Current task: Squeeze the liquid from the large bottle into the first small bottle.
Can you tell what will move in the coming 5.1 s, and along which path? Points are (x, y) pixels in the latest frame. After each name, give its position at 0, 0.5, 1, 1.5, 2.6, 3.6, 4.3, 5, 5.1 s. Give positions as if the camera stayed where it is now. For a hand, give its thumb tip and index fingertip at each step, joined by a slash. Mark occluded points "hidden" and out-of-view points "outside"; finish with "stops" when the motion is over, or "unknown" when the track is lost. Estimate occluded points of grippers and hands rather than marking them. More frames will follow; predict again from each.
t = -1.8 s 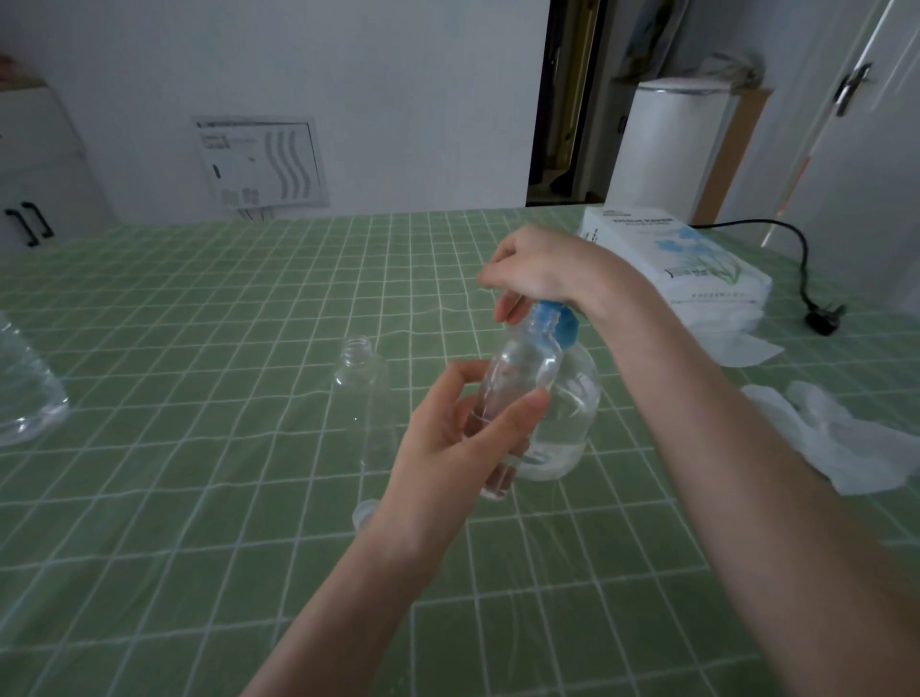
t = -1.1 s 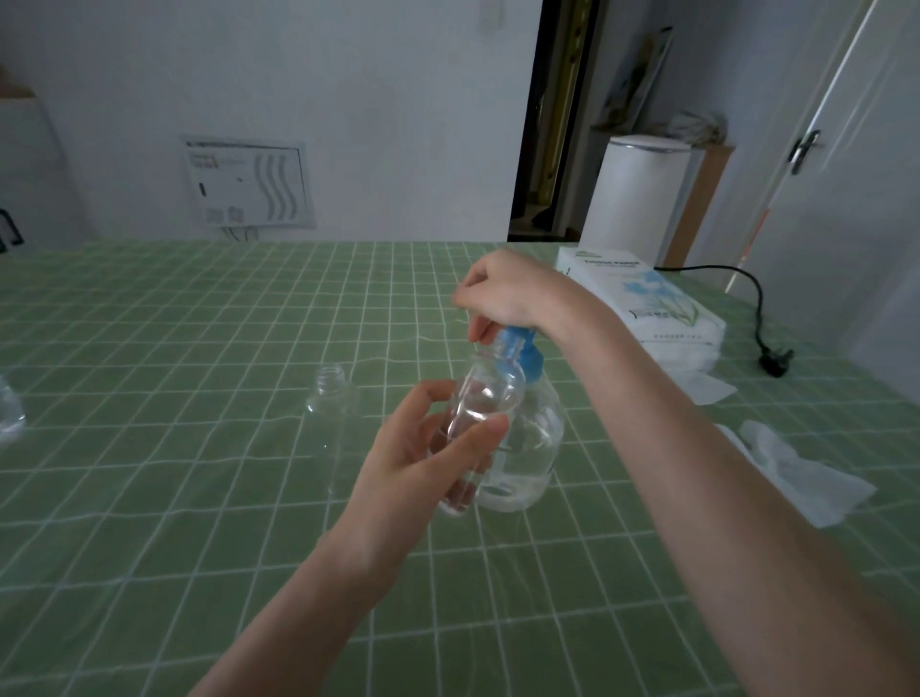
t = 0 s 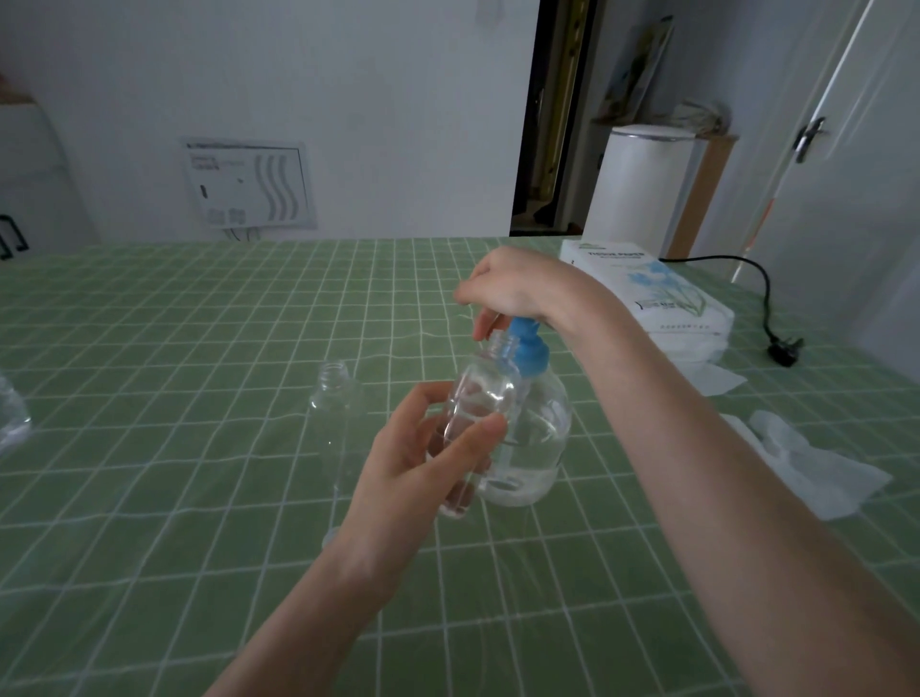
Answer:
right hand: (456, 293)/(464, 301) (455, 294)/(463, 306) (455, 293)/(464, 303) (456, 303)/(463, 307) (454, 290)/(464, 305) (459, 311)/(471, 318) stops

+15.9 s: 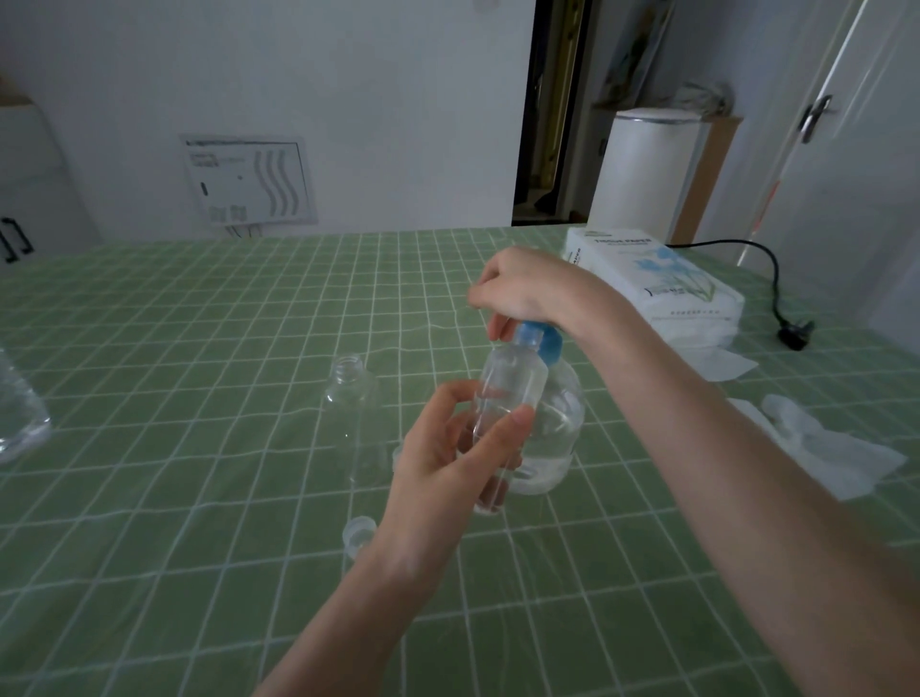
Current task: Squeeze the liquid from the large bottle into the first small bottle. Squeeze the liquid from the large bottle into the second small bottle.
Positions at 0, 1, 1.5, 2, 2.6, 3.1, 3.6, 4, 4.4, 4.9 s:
small clear plastic bottle: (507, 414) (503, 407) (485, 413) (372, 473) (236, 460) (243, 453) stops
small clear plastic bottle: (355, 420) (355, 420) (355, 420) (355, 420) (355, 420) (355, 420) (355, 420) (355, 420) (362, 406) (489, 408)
left hand: (531, 418)/(526, 404) (541, 408)/(515, 380) (517, 420)/(494, 385) (407, 482)/(392, 415) (267, 453)/(243, 427) (271, 458)/(247, 427) (282, 534)/(276, 509) (387, 434)/(332, 407) (387, 395)/(352, 376) (519, 407)/(511, 391)
right hand: (470, 296)/(477, 304) (466, 274)/(456, 288) (484, 285)/(467, 293) (514, 288)/(474, 331) (515, 285)/(476, 339) (517, 285)/(478, 335) (513, 293)/(475, 337) (514, 289)/(478, 339) (517, 289)/(475, 341) (518, 279)/(484, 323)

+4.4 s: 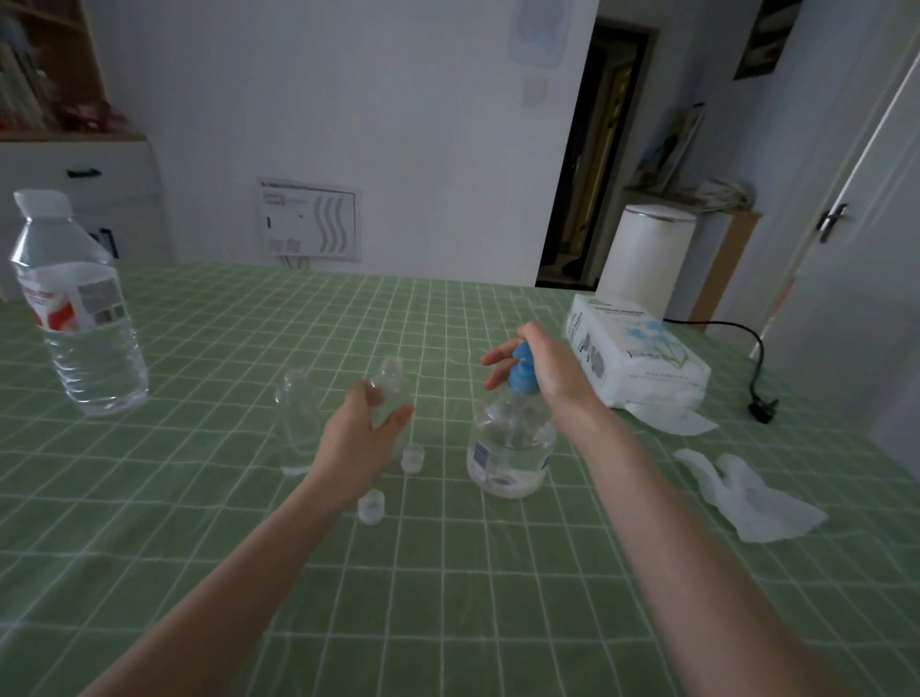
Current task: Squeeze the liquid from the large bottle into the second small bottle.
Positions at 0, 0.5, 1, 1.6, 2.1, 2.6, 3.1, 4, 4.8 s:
small clear plastic bottle: (390, 404) (480, 408) (494, 401) stops
left hand: (408, 402)/(383, 385) (503, 415)/(499, 405) (517, 400)/(522, 398) (510, 391)/(522, 388) (507, 399)/(519, 398) (507, 390)/(520, 384) (506, 398)/(521, 398) (508, 393)/(521, 389) (506, 391)/(521, 390)
right hand: (516, 334)/(480, 370) (518, 327)/(489, 358) (517, 328)/(486, 369) (484, 304)/(481, 355) (490, 334)/(488, 356) (490, 326)/(491, 340) (482, 337)/(492, 337) (486, 320)/(493, 330) (486, 326)/(493, 328)

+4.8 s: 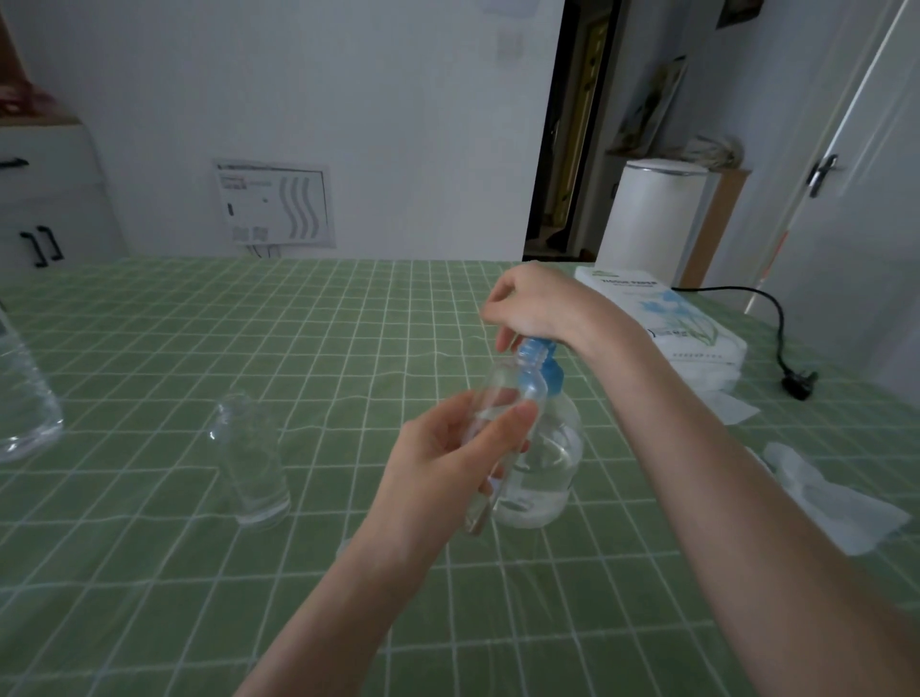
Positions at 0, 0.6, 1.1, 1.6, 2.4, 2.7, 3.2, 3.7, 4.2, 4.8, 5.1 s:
left hand: (527, 410)/(543, 400) (531, 413)/(544, 397) (531, 418)/(542, 409) (529, 409)/(541, 406) (532, 409)/(543, 398) (528, 418)/(538, 409) (532, 416)/(542, 400) (542, 427)/(532, 399) stops
right hand: (484, 313)/(491, 314) (490, 314)/(496, 315) (478, 329)/(485, 335) (481, 317)/(490, 317) (473, 311)/(476, 317) (482, 329)/(485, 336) (478, 319)/(482, 321) (479, 325)/(484, 328) (470, 322)/(481, 330) (472, 296)/(485, 308) (462, 279)/(469, 315)

